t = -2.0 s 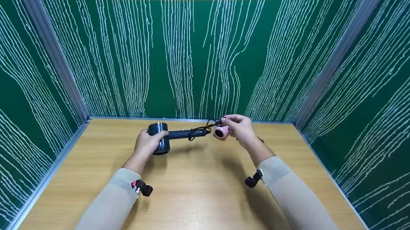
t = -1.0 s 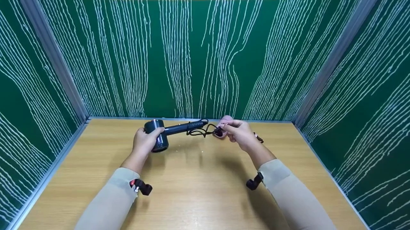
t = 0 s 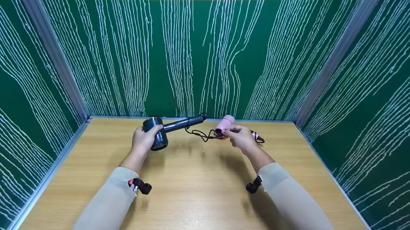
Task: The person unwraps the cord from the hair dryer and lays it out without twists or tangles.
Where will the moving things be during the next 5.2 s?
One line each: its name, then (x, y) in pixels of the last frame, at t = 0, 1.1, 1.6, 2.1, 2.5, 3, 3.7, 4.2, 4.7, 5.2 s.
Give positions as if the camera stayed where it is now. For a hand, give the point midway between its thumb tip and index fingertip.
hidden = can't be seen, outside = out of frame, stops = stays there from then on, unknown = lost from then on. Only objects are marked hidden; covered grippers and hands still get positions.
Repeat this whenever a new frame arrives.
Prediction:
dark teal hair dryer with black cord: (165, 129) (175, 136) (175, 143) (173, 143) (171, 142) (166, 135) (161, 127) (160, 125) (162, 129) (159, 138)
left hand: (161, 124) (172, 128) (174, 132) (172, 133) (169, 130) (163, 124) (155, 120) (155, 120) (158, 122) (160, 128)
right hand: (232, 130) (229, 132) (229, 128) (233, 121) (235, 116) (237, 113) (235, 114) (232, 118) (232, 123) (237, 120)

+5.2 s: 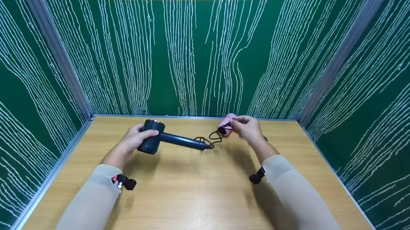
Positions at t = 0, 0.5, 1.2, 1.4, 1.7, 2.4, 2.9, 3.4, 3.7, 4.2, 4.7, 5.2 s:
dark teal hair dryer with black cord: (162, 137) (149, 141) (117, 135) (112, 136) (107, 136) (102, 137) (99, 138) (96, 141) (94, 142) (90, 144) (89, 146) (87, 146)
left hand: (163, 126) (150, 128) (109, 124) (103, 126) (98, 127) (91, 129) (89, 131) unknown
right hand: (240, 119) (248, 116) (265, 117) (271, 117) (279, 116) (295, 117) (297, 118) (303, 121) (303, 123) (319, 123) (337, 128) (339, 130)

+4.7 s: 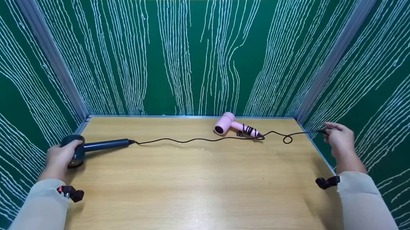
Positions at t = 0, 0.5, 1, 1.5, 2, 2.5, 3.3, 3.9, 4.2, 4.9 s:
dark teal hair dryer with black cord: (85, 148) (83, 148) (81, 148) (85, 146) (87, 144) (87, 144) (88, 142) (91, 139) stops
right hand: (333, 125) (335, 126) (341, 131) (329, 141) (318, 148) (314, 152) (315, 153) (312, 151) (310, 143) (286, 128)

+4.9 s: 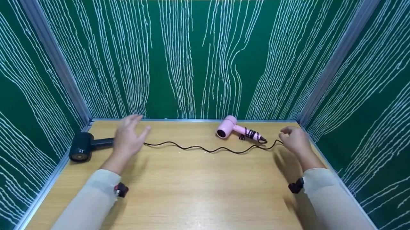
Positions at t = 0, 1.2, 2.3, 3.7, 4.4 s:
pink hair dryer with black cord: (231, 127) (231, 127) (231, 127) (205, 131) (187, 142)
left hand: (154, 119) (215, 136) (227, 144) (194, 128) (190, 134)
right hand: (288, 131) (255, 127) (251, 129) (229, 130) (212, 140)

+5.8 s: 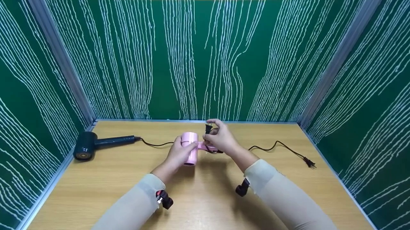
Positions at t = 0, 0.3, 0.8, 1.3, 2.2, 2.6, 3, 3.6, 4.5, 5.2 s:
pink hair dryer with black cord: (194, 146) (192, 145) (188, 139) (185, 134) (191, 138) (191, 141) (191, 145) (188, 143) (184, 136) (184, 135)
left hand: (199, 137) (196, 135) (191, 132) (188, 127) (196, 130) (197, 133) (198, 137) (193, 135) (187, 130) (186, 128)
right hand: (213, 127) (213, 127) (212, 134) (211, 143) (218, 140) (224, 137) (224, 131) (222, 130) (217, 139) (217, 143)

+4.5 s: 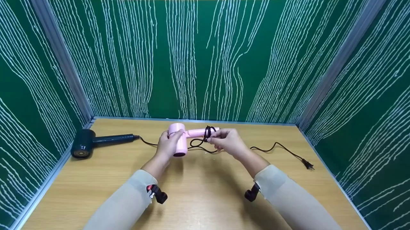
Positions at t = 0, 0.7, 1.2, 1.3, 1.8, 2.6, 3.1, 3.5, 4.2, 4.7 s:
pink hair dryer with black cord: (184, 136) (184, 135) (187, 134) (187, 134) (187, 135) (189, 143) (189, 146) (184, 144) (181, 141) (179, 137)
left hand: (187, 129) (186, 128) (189, 126) (189, 126) (191, 129) (194, 133) (196, 137) (189, 134) (183, 131) (182, 128)
right hand: (217, 139) (217, 143) (217, 143) (217, 143) (220, 142) (226, 136) (226, 132) (226, 129) (221, 128) (220, 135)

